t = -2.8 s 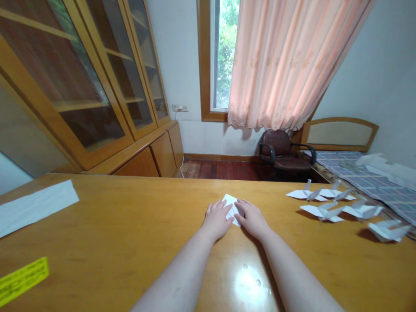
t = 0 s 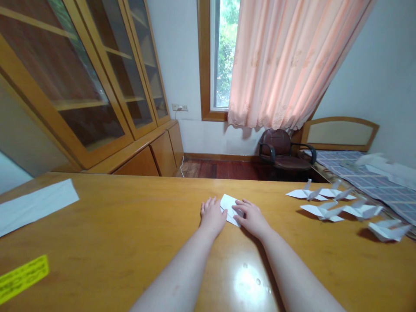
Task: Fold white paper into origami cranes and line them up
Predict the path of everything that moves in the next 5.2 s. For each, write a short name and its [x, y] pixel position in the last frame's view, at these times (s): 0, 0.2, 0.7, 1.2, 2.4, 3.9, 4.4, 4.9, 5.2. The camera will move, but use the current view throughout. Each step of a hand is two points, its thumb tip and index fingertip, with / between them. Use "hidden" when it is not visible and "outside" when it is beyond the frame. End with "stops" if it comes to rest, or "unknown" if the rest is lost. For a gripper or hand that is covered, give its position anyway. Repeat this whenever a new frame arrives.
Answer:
white origami paper: [230, 209] [231, 209] [229, 212] [229, 209] [234, 202] [239, 198] stops
left hand: [226, 210]/[221, 201] [227, 208]/[224, 199] [224, 206]/[223, 208] [223, 201]/[223, 197] [228, 205]/[224, 193] [233, 207]/[234, 207] [230, 205]/[229, 204] stops
right hand: [235, 217]/[232, 208] [235, 217]/[232, 208] [234, 220]/[229, 214] [232, 219]/[230, 210] [237, 209]/[230, 207] [241, 203]/[239, 203] [236, 209]/[234, 206] stops

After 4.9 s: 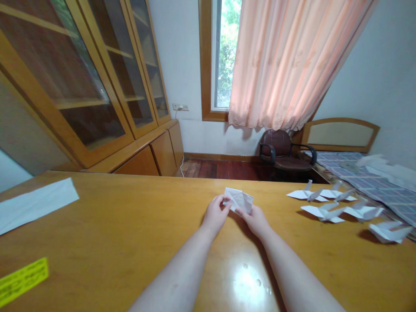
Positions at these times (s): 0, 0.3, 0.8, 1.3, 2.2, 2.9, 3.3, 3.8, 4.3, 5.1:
white origami paper: [239, 200] [238, 201] [237, 202] [237, 203] [235, 202] [234, 201] [232, 201] [232, 206] stops
right hand: [237, 209]/[234, 206] [237, 210]/[234, 206] [237, 210]/[234, 207] [237, 210]/[234, 208] [237, 211]/[235, 206] [243, 206]/[239, 197] [241, 206]/[236, 203] [238, 210]/[236, 210] [235, 212]/[234, 213] [233, 215]/[233, 219]

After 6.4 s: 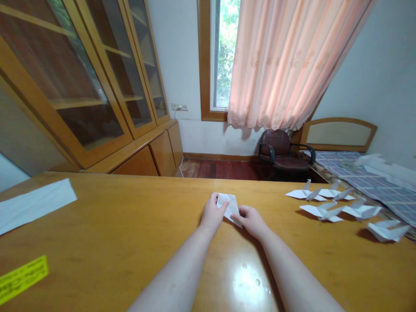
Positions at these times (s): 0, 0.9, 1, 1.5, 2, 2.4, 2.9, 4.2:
white origami paper: [229, 208] [230, 208] [230, 208] [231, 211] [233, 211] [233, 210] [234, 209] [239, 218]
left hand: [227, 202]/[223, 199] [226, 202]/[223, 199] [226, 202]/[223, 199] [228, 203]/[225, 197] [230, 207]/[225, 194] [229, 206]/[225, 194] [226, 203]/[225, 194] [236, 207]/[241, 206]
right hand: [232, 215]/[233, 219] [233, 217]/[232, 218] [233, 216]/[232, 218] [233, 214]/[232, 212] [234, 212]/[233, 210] [235, 209]/[235, 212] [238, 206]/[238, 212] [239, 205]/[239, 209]

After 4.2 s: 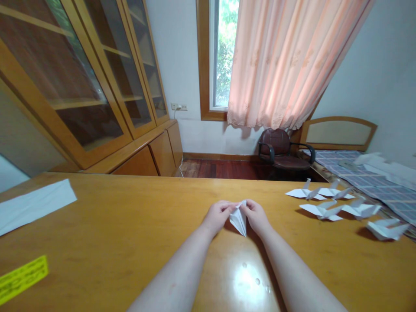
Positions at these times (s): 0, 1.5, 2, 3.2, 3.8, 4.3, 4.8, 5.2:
left hand: [236, 206]/[241, 205] [237, 213]/[240, 207] [230, 213]/[238, 215] [236, 210]/[235, 208] [234, 208]/[234, 212] [230, 204]/[230, 210] [228, 205]/[229, 211] [231, 206]/[233, 204]
right hand: [239, 205]/[239, 209] [240, 205]/[238, 207] [240, 203]/[239, 210] [237, 209]/[238, 212] [239, 206]/[239, 211] [242, 201]/[243, 212] [243, 200]/[246, 212] [245, 198]/[248, 210]

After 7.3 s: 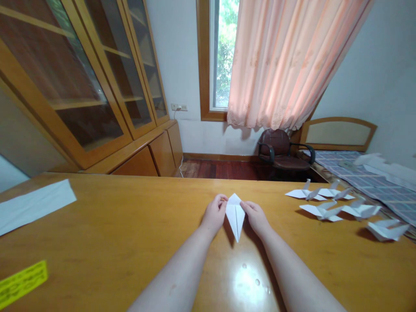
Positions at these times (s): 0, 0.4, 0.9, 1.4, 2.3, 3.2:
white origami paper: [235, 216] [237, 218] [239, 220] [242, 218] [238, 207] [239, 207]
left hand: [226, 202]/[228, 202] [230, 203]/[233, 209] [231, 205]/[231, 217] [236, 220]/[239, 209] [231, 209]/[232, 202] [230, 208]/[228, 208]
right hand: [241, 202]/[241, 212] [240, 203]/[241, 212] [240, 203]/[242, 213] [245, 199]/[246, 208] [239, 204]/[238, 201] [245, 199]/[242, 198]

